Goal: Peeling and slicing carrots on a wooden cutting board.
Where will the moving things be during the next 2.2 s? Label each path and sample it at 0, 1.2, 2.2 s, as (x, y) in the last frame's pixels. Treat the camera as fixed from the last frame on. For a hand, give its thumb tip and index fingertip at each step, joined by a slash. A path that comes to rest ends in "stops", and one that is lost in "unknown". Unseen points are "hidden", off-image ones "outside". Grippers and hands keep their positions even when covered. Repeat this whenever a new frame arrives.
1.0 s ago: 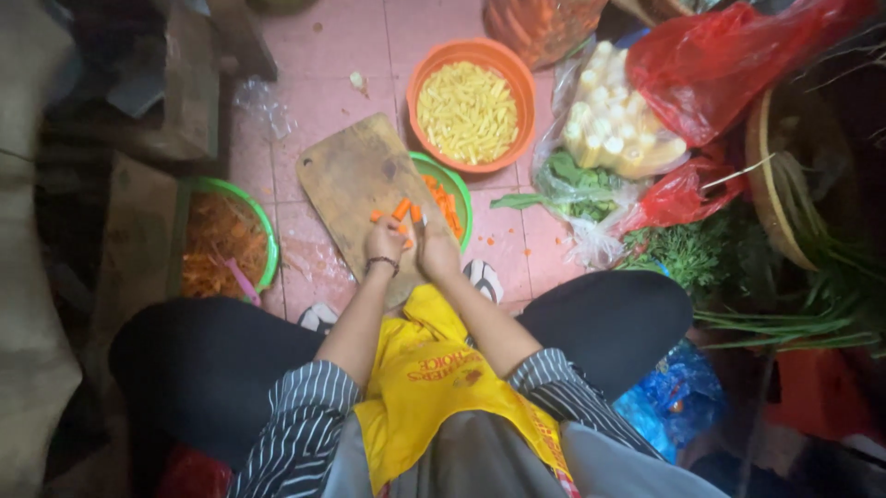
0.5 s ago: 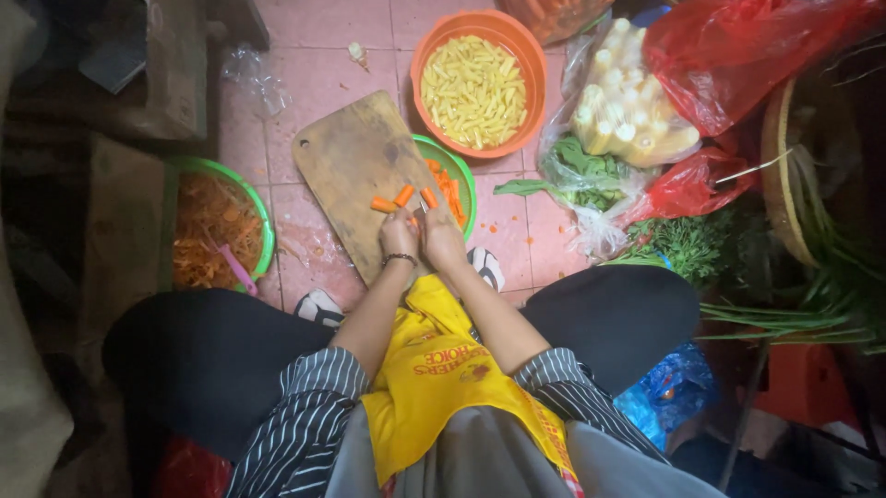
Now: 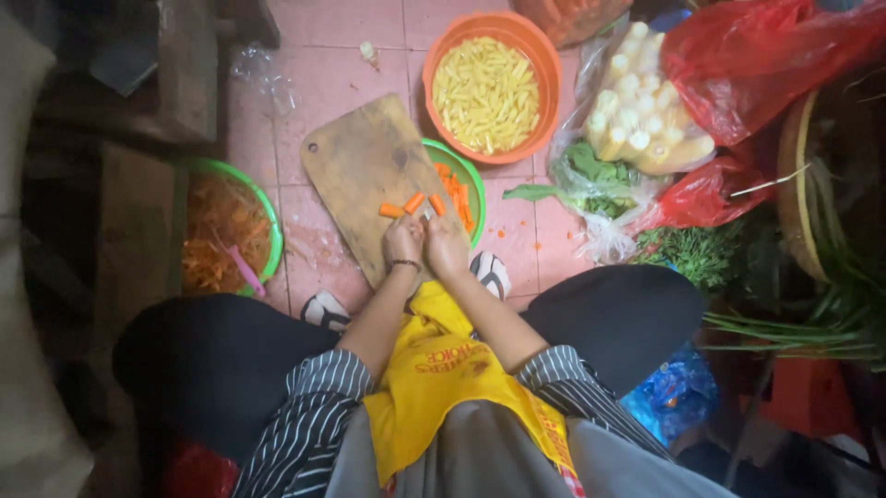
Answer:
short carrot piece: (392, 210) (395, 214) (394, 228)
left hand: (415, 220)/(419, 225) (405, 219)/(384, 201) (408, 224)/(404, 220)
right hand: (428, 224)/(433, 209) (426, 244)/(431, 221) (423, 238)/(429, 224)

